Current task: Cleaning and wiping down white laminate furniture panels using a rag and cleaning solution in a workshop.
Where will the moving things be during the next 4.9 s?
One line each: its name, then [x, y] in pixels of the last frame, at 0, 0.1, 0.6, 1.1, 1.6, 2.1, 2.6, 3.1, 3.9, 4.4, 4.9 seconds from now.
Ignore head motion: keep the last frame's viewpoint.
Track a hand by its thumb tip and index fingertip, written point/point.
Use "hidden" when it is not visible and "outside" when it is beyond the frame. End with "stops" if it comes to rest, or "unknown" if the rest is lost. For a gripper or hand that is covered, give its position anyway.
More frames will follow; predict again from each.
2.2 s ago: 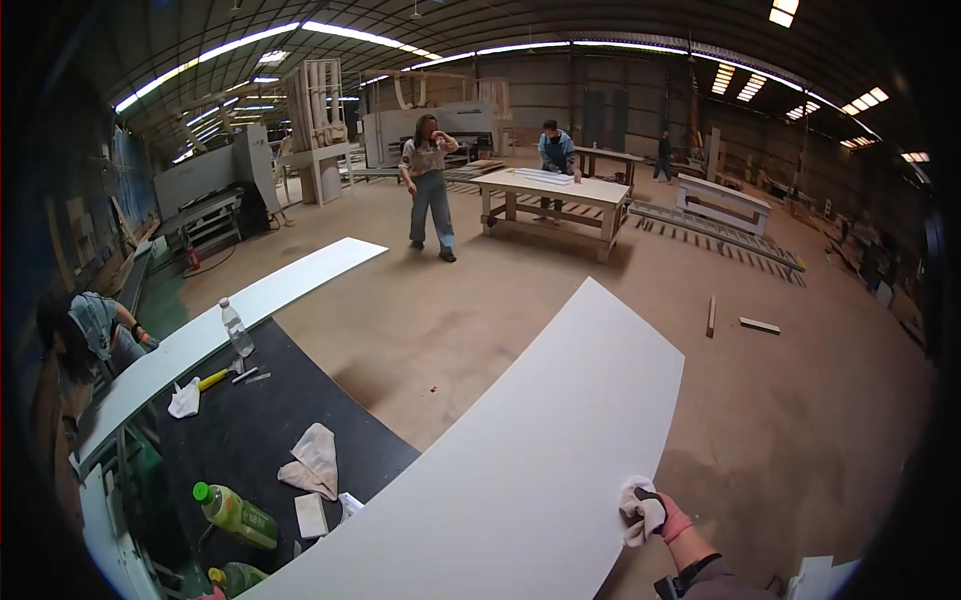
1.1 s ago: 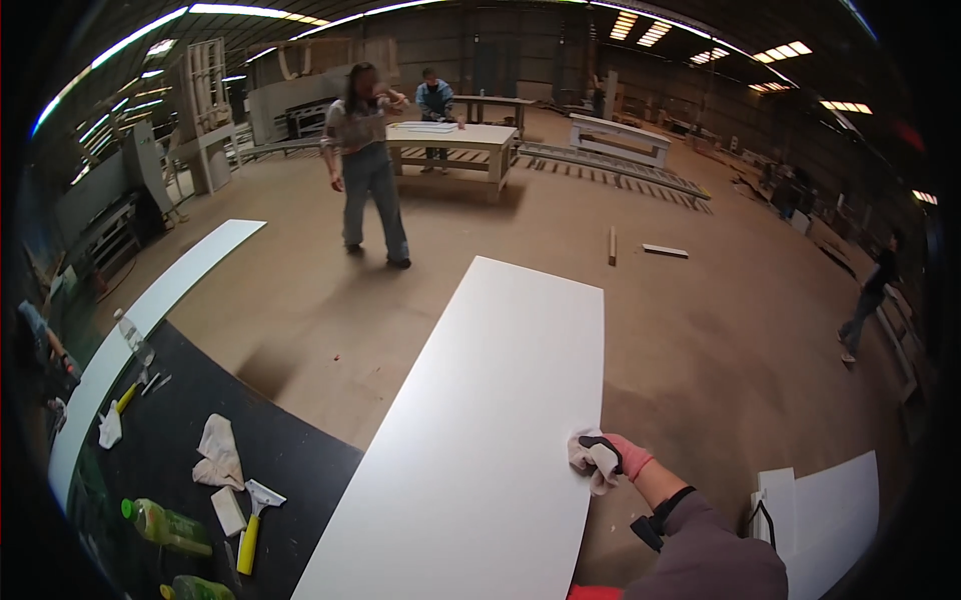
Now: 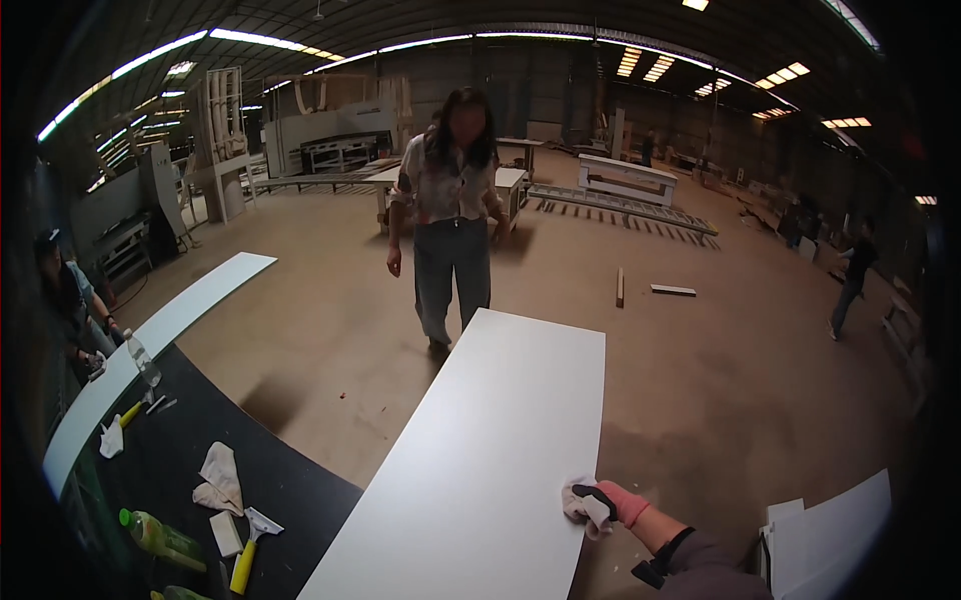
off-white wiping rag: [586, 507] [579, 511] [572, 508] [567, 506] [605, 501] [602, 497] [536, 559] [535, 558] [540, 543] [357, 562] [262, 570]
right hand: [577, 511]/[574, 509] [578, 521]/[575, 517] [568, 506]/[566, 507] [557, 489]/[558, 501] [606, 480]/[589, 484] [614, 466]/[586, 475] [540, 519]/[513, 541] [536, 525]/[510, 543] [543, 515]/[521, 520] [348, 528]/[327, 538] [262, 583]/[243, 552]

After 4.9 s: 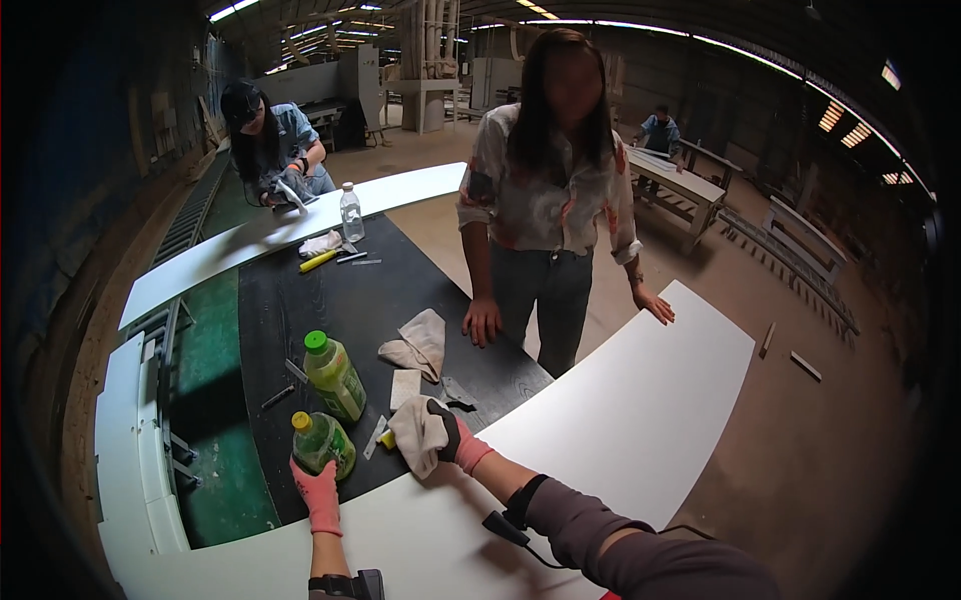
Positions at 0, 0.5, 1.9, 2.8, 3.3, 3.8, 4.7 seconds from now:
off-white wiping rag: [419, 433] [413, 403] [279, 423] [310, 414] stops
green bottle with yellow cap: [321, 446] [323, 424] [324, 445] stops
left hand: [332, 464]/[297, 448] [326, 451]/[290, 441] [320, 504]/[290, 497] [318, 508]/[289, 502] [308, 501]/[283, 495] [296, 501]/[275, 491] outside
right hand: [412, 445]/[410, 410] [414, 374]/[395, 382] [303, 428]/[278, 407] [332, 422]/[315, 368] [558, 471]/[554, 415] outside outside

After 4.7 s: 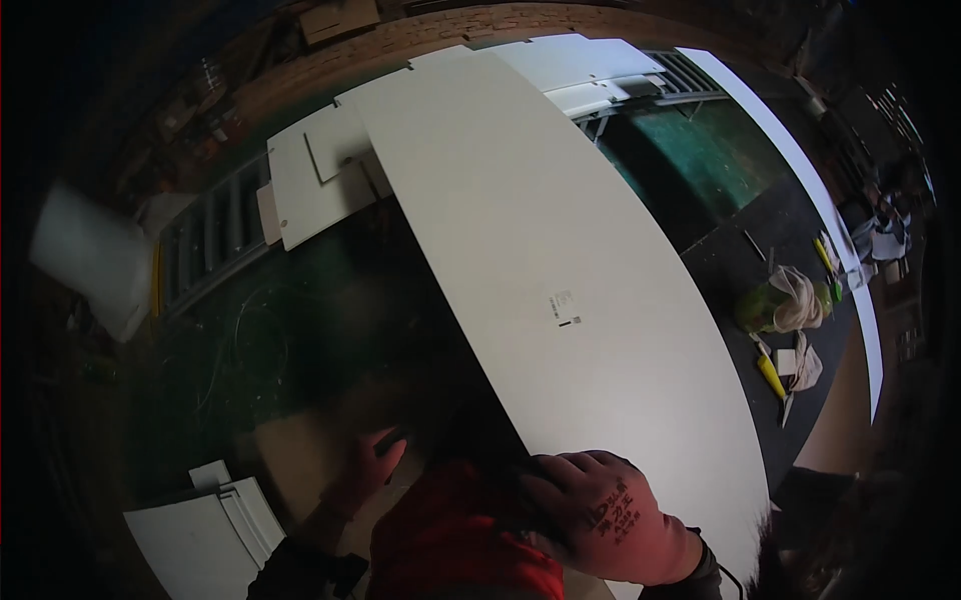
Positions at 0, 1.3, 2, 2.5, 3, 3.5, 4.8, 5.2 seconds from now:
yellow air blow gun: hidden [346, 294] [366, 218] [323, 327] [402, 377] [559, 583] [471, 181] [484, 184]
left hand: [405, 445]/[406, 429] [352, 303]/[345, 288] [310, 277]/[322, 275] [264, 341]/[277, 343] [330, 415]/[352, 405] [460, 376]/[484, 359] [447, 135]/[452, 140] [437, 145]/[451, 150]
right hand: [517, 535]/[522, 487] [362, 345]/[374, 330] [363, 300]/[366, 312] [342, 333]/[337, 331] [360, 382]/[419, 366] [528, 586]/[533, 579] [453, 194]/[478, 208] [462, 195]/[489, 209]

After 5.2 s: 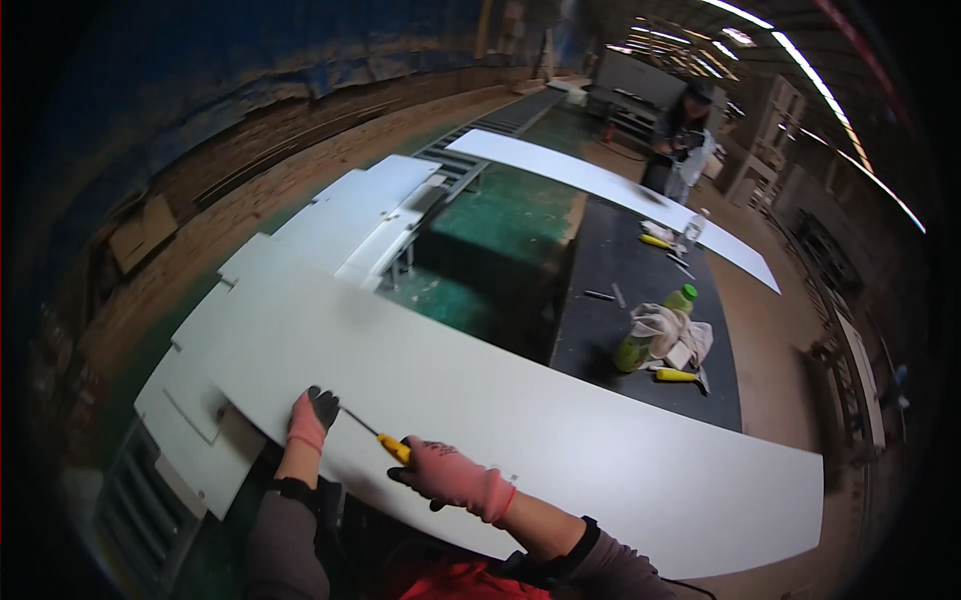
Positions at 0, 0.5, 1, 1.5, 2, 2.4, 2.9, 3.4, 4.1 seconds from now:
yellow air blow gun: [395, 449] [393, 374] [382, 477] [544, 573] outside [740, 569] [771, 549] [751, 511] [801, 560]
left hand: [308, 387]/[321, 383] [313, 386]/[322, 382] [302, 392]/[312, 387] [577, 471]/[585, 450] [688, 532]/[696, 508] [716, 523]/[725, 502] [717, 452]/[720, 430] [693, 414]/[688, 390] [739, 466]/[741, 445]
right hand: [389, 472]/[408, 461] [383, 399]/[404, 400] [389, 495]/[404, 481] [543, 592]/[551, 584] outside [732, 580]/[733, 582] [765, 554]/[765, 559] [749, 521]/[748, 524] [795, 561]/[792, 567]

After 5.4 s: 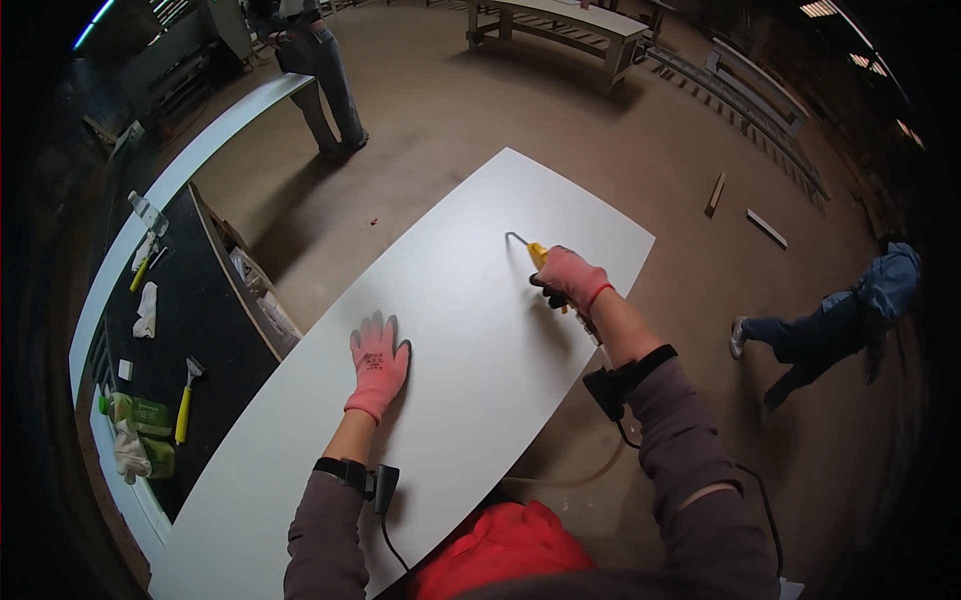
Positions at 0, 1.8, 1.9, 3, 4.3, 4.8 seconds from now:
off-white wiping rag: [129, 450] [129, 450] [129, 450] [129, 450] [113, 451] outside
yellow air blow gun: [538, 256] outside outside outside hidden hidden
left hand: [404, 347]/[388, 318] outside outside outside outside outside/[203, 582]

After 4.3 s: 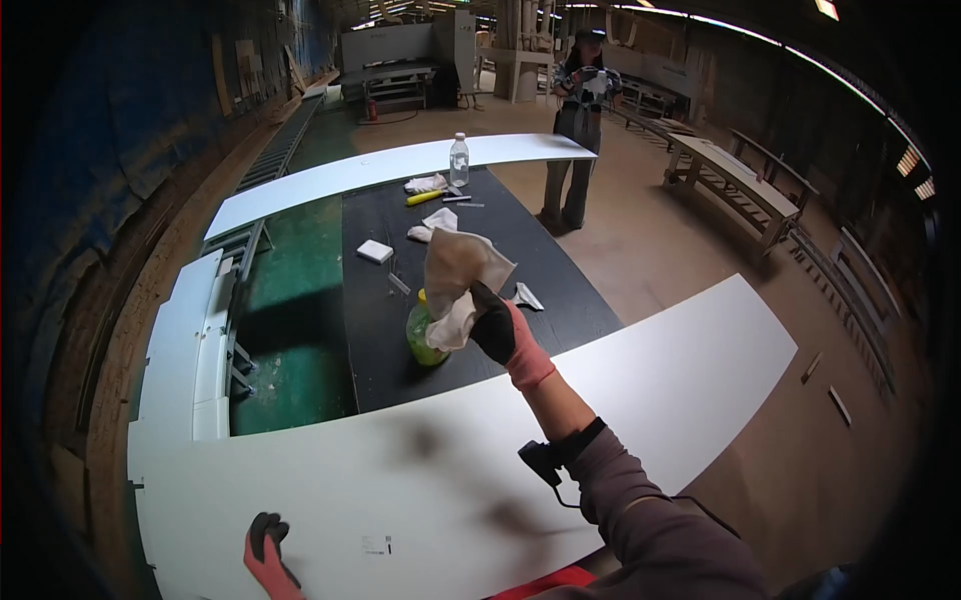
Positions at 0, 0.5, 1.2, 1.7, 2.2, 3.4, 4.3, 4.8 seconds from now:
off-white wiping rag: [461, 282] [474, 507] [466, 516] [470, 553] [485, 517] [506, 389] [606, 364] [690, 325]
left hand: [270, 525]/[271, 508] [419, 507]/[444, 479] [440, 506]/[454, 492] [447, 553]/[467, 537] [354, 517]/[366, 496] [482, 364]/[478, 351] [433, 424]/[422, 414] [399, 362]/[355, 356]
right hand: [486, 284]/[468, 283] [504, 482]/[463, 483] [501, 495]/[473, 499] [467, 552]/[447, 533] [475, 545]/[472, 531] [510, 415]/[510, 389] [581, 380]/[591, 360] [686, 340]/[696, 327]

